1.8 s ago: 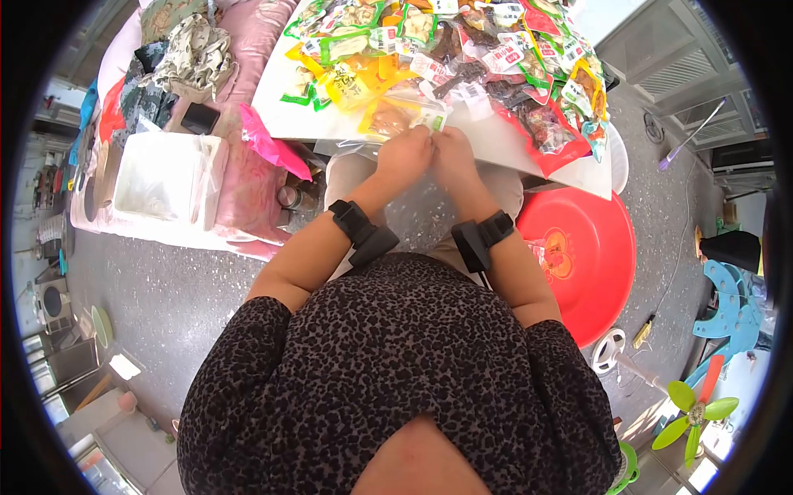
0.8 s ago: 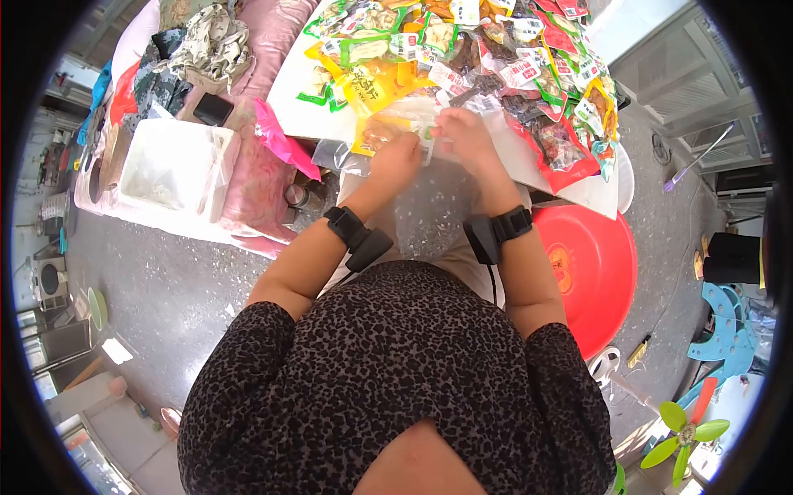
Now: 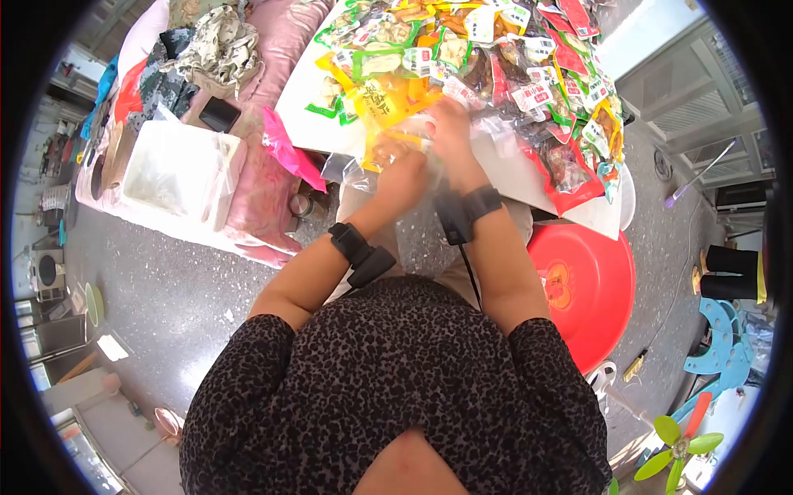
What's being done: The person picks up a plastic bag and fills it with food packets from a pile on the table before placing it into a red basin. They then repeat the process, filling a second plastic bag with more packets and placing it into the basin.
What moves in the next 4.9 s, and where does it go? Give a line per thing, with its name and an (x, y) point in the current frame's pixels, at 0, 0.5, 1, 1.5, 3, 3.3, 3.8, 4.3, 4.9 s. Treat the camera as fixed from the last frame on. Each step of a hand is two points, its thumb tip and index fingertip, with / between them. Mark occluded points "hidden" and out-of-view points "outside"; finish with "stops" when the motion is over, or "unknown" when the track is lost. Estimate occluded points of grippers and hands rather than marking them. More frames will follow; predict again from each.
clear zip bag with a yellow snack packet: (382, 153) (382, 152) (391, 150) (393, 149) (398, 150) (397, 147) (393, 149) (394, 152) (390, 156)
large yellow snack packet: (396, 99) (395, 103) (431, 61) (589, 190) (550, 281) stops
small yellow-edged snack packet: (602, 131) (602, 131) (602, 131) (602, 131) (602, 131) (602, 131) (602, 125) (610, 130) (479, 192)
right hand: (433, 104)/(439, 99) (440, 112)/(438, 109) (486, 90)/(475, 90) (645, 234)/(632, 240) (610, 271)/(607, 270) (614, 158)/(613, 166) (597, 136)/(600, 145) (611, 134)/(611, 134) (514, 177)/(514, 176)

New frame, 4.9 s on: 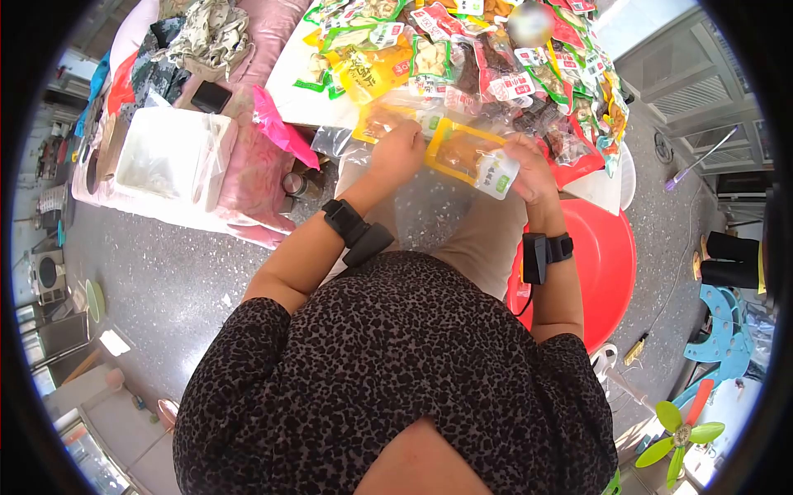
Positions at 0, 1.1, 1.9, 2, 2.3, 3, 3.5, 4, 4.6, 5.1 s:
clear zip bag with a yellow snack packet: (380, 125) (380, 129) (377, 130) (377, 124) (377, 121) (379, 118) (378, 118) (379, 116) (373, 129) (368, 141)
small yellow-edged snack packet: (472, 157) (436, 145) hidden hidden hidden hidden hidden hidden hidden hidden
small yellow-edged snack packet: hidden hidden (630, 109) (630, 109) (630, 109) (615, 89) (619, 95) (611, 106) (588, 110) (456, 145)
left hand: (420, 136)/(417, 134) (432, 145)/(432, 139) (428, 137)/(426, 131) (430, 131)/(428, 125) (431, 126)/(431, 121) (432, 129)/(432, 124) (432, 130)/(432, 125) (433, 131)/(433, 125) (428, 133)/(426, 128) (424, 140)/(421, 136)
right hand: (509, 144)/(508, 142) (450, 149)/(444, 134) (425, 138)/(426, 143) (436, 130)/(432, 132) (595, 106)/(594, 105) (609, 111)/(625, 123) (610, 108)/(628, 124) (617, 110)/(630, 117) (601, 125)/(594, 115) (464, 162)/(462, 144)

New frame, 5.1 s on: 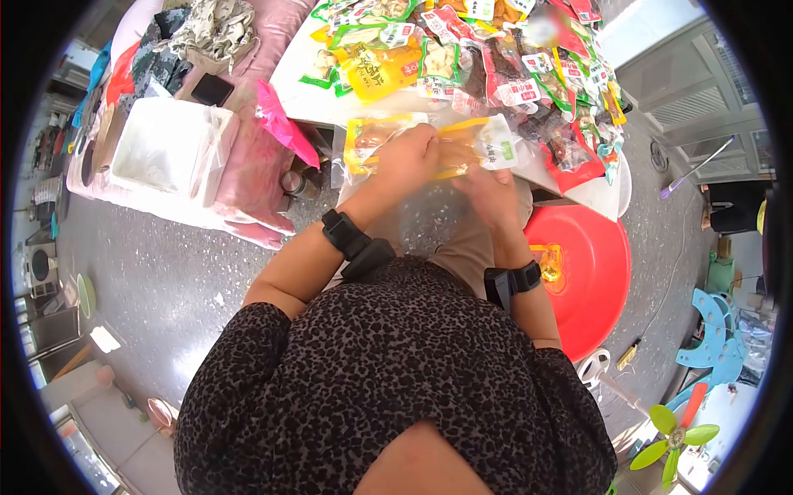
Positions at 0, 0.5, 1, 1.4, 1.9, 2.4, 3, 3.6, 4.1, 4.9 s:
clear zip bag with a yellow snack packet: (377, 140) (371, 156) (367, 162) (375, 166) (378, 170) (387, 176) (400, 155) (470, 225) (598, 289) (580, 316)
small yellow-edged snack packet: (475, 146) (431, 167) hidden hidden hidden hidden hidden hidden hidden hidden
left hand: (433, 141)/(430, 137) (435, 156)/(430, 152) (436, 168)/(430, 167) (441, 181)/(434, 181) (443, 202)/(437, 196) (417, 146)/(429, 132) (414, 122)/(401, 119) (449, 184)/(454, 181) (459, 179)/(464, 181) (415, 185)/(415, 184)
right hand: (473, 164)/(471, 147) (429, 190)/(425, 179) (431, 183)/(427, 184) (422, 191)/(418, 197) (444, 187)/(439, 184) (436, 161)/(432, 156) (434, 182)/(439, 165) (526, 235)/(523, 228) (617, 292)/(613, 291) (581, 327)/(583, 329)

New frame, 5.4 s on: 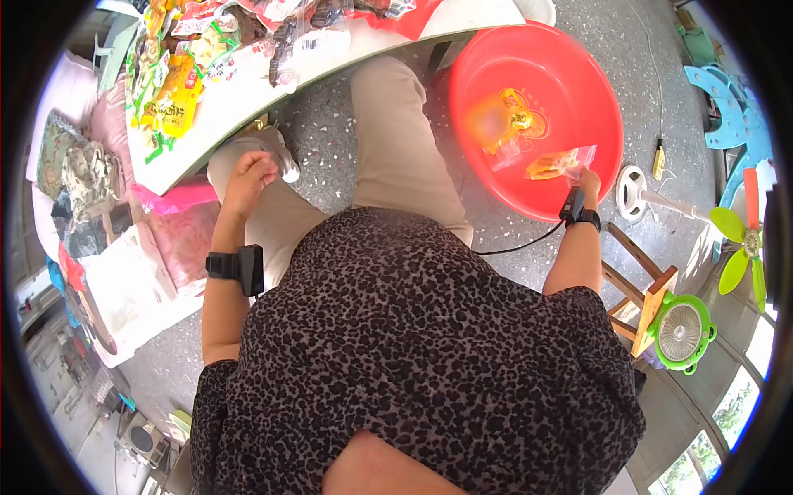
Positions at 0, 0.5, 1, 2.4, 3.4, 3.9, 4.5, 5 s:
clear zip bag with a yellow snack packet: (558, 165) (525, 167) (525, 167) (525, 167) (525, 167) (525, 167) hidden hidden
large yellow snack packet: (175, 98) (175, 98) (175, 98) (169, 126) (561, 67) (550, 134) (484, 97) (484, 97)
left hand: (264, 159)/(267, 156) (231, 161)/(234, 160) (170, 172)/(168, 168) (157, 112)/(143, 89) (176, 106)/(150, 89) (173, 118)/(150, 103) (171, 147)/(149, 134) (149, 210)/(137, 206)
right hand: (567, 176)/(571, 177) (570, 128)/(569, 126) (309, 84)/(306, 78) (167, 124)/(161, 104) (614, 111)/(603, 94) (567, 135)/(564, 128) (468, 94)/(461, 96) (378, 78)/(373, 76)

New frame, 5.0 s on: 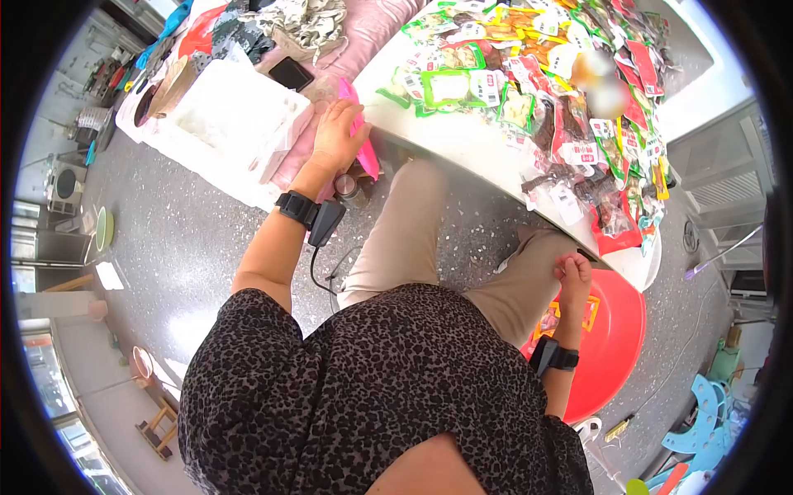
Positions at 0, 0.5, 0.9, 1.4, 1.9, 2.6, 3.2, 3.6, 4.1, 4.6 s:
clear zip bag: hidden hidden hidden (230, 112) (233, 113) (425, 174) (438, 192) (435, 185) (422, 178) (421, 172)
left hand: (366, 125)/(360, 107) (265, 132)/(253, 121) (246, 123)/(241, 125) (261, 126)/(252, 124) (250, 122)/(249, 126) (440, 202)/(435, 204) (471, 218)/(469, 226) (456, 205)/(455, 209) (451, 201)/(446, 197) (452, 196)/(449, 192)
right hand: (571, 260)/(569, 255) (552, 253)/(552, 248) (553, 252)/(552, 248) (551, 253)/(553, 248) (551, 254)/(552, 248) (471, 216)/(467, 209) (478, 212)/(472, 212) (474, 207)/(469, 207) (458, 207)/(454, 205) (500, 96)/(505, 92)

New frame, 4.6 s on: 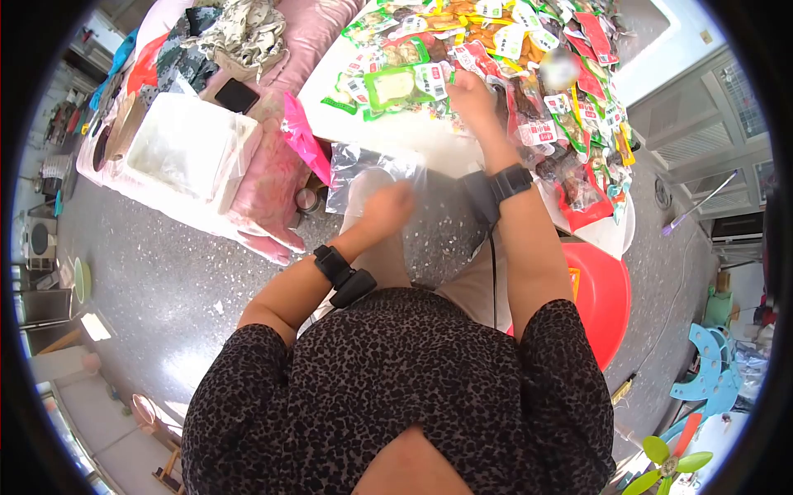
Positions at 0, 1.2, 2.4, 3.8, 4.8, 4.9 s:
clear zip bag: (375, 178) (375, 177) (382, 181) (363, 143) stops
green packet of pale food: (405, 85) (409, 94) (471, 209) (364, 140) stops
left hand: (411, 197)/(408, 193) (413, 193)/(409, 192) (416, 185)/(409, 184) (408, 149)/(402, 148) (404, 160)/(401, 154) (406, 165)/(404, 153)
right hand: (447, 88)/(453, 83) (439, 91)/(434, 82) (514, 210)/(500, 192) (422, 143)/(421, 146) (370, 91)/(374, 73) (364, 99)/(366, 81)

